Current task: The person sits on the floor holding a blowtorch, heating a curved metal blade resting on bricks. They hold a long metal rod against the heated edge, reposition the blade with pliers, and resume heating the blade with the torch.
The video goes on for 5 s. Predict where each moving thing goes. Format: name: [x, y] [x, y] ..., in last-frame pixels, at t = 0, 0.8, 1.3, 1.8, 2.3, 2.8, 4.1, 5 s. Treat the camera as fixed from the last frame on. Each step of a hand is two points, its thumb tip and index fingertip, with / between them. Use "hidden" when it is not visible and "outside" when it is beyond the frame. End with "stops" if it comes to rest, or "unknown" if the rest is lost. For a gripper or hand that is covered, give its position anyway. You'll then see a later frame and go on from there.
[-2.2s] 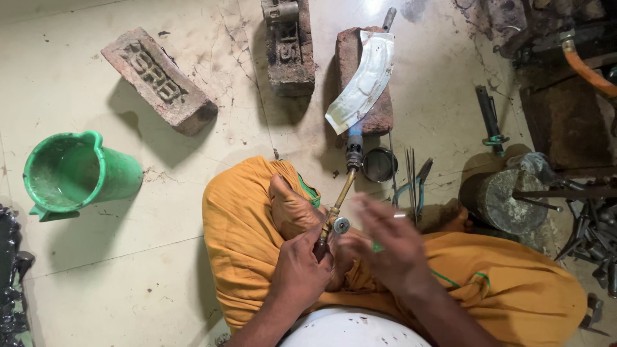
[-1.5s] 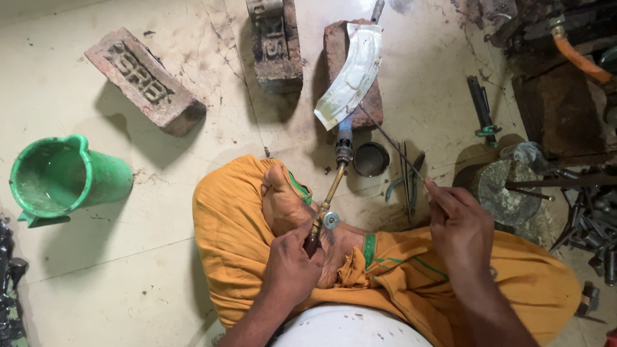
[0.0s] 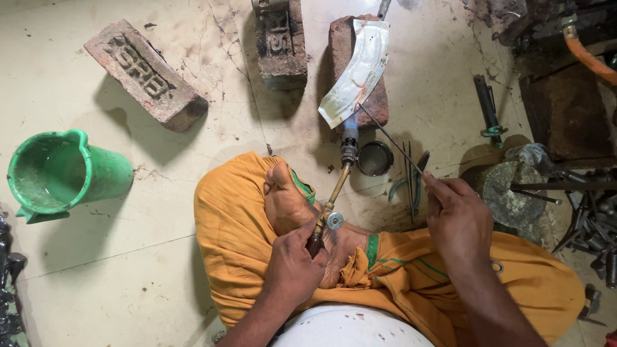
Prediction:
long thin metal rod: [401, 151] [413, 154] [390, 181] [393, 190] [393, 190] [393, 190] [288, 163] [291, 163]
left hand: [321, 247]/[316, 228] [320, 249]/[315, 222] [326, 245]/[320, 221] [325, 244]/[318, 216] [327, 245]/[320, 223] [325, 246]/[318, 217] stops
right hand: [432, 191]/[425, 174] [438, 200]/[434, 183] [398, 226]/[405, 200] [330, 236]/[327, 207] [333, 236]/[331, 207] [404, 230]/[418, 208] [329, 233]/[331, 214] [327, 237]/[334, 212]

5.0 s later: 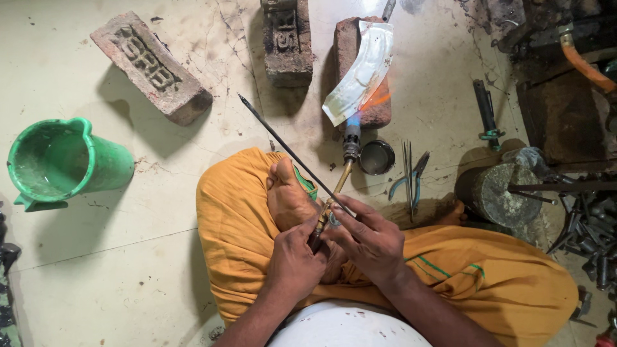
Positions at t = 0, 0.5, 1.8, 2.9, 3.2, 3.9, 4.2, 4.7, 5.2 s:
long thin metal rod: [295, 159] [450, 138] [411, 144] [410, 143] [410, 144] stops
left hand: [325, 243]/[321, 211] [321, 246]/[315, 220] stops
right hand: [328, 234]/[336, 209] [480, 185]/[483, 171] [458, 181]/[446, 167] [457, 179]/[446, 169] [458, 179]/[446, 168] [461, 184]/[447, 170] stops

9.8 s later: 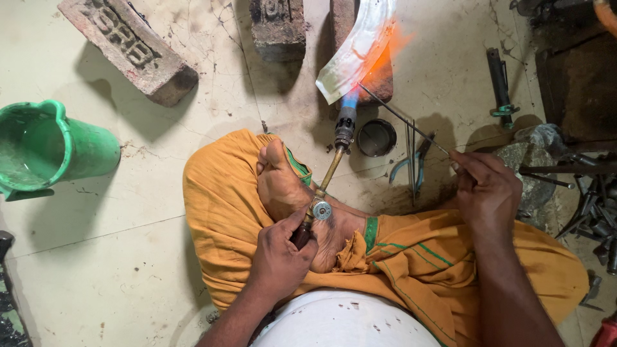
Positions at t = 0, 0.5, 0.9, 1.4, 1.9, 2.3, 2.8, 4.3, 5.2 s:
brass gas blowtorch: [332, 170] [332, 169] [332, 169] [299, 153] [311, 163] [328, 176] stops
left hand: [314, 238]/[310, 206] [314, 236]/[310, 205] [315, 237]/[310, 205] [295, 229]/[292, 205] [295, 238]/[298, 210] [301, 248]/[306, 221] [300, 246]/[307, 211] [300, 245]/[307, 216] [299, 248]/[302, 216]

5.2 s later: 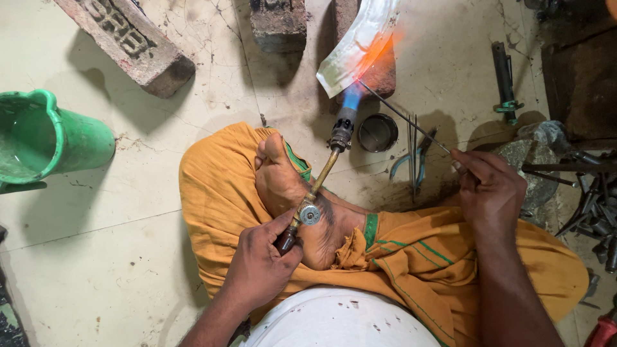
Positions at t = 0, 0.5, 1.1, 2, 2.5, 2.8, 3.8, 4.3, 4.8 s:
brass gas blowtorch: [326, 171] [323, 169] [286, 157] [273, 148] [277, 140] [289, 142] [307, 121] [312, 122] [332, 124]
long thin metal rod: [415, 126] [416, 126] [414, 126] [438, 121] [423, 107] [442, 104] [441, 60] [439, 52] [440, 42]
left hand: [298, 244]/[301, 211] [296, 244]/[300, 206] [275, 233]/[275, 214] [268, 226]/[264, 205] [272, 214]/[268, 190] [282, 214]/[279, 195] [299, 191]/[296, 167] [302, 190]/[301, 170] [307, 196]/[309, 171]
right hand: [472, 169]/[458, 150] [474, 169]/[459, 153] [472, 169]/[457, 152] [472, 164]/[472, 152] [461, 152]/[460, 139] [473, 147]/[473, 134] [460, 90]/[464, 80] [451, 63]/[451, 53] [448, 53]/[444, 42]

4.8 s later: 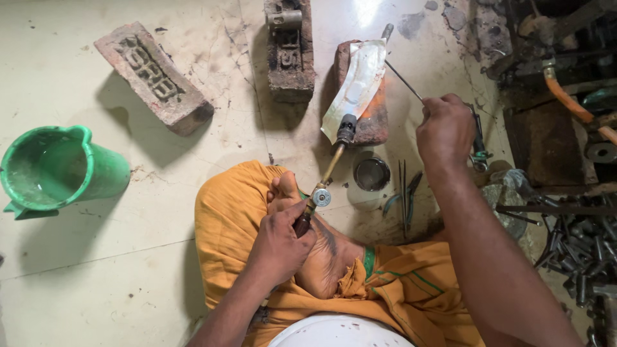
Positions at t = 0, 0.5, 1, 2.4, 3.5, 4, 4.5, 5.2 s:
brass gas blowtorch: [332, 165] [332, 162] [325, 162] [332, 149] [324, 153] [325, 158] stops
long thin metal rod: [422, 101] [436, 103] [426, 109] [423, 132] [411, 136] stops
left hand: [309, 229]/[310, 206] [309, 223]/[306, 196] [302, 224]/[302, 205] [308, 212]/[301, 183] [299, 216]/[297, 190] [300, 222]/[294, 195] stops
right hand: [429, 110]/[425, 101] [446, 115]/[441, 107] [433, 118]/[429, 110] [457, 163]/[458, 158] [453, 165]/[450, 155] [458, 165]/[450, 157] stops

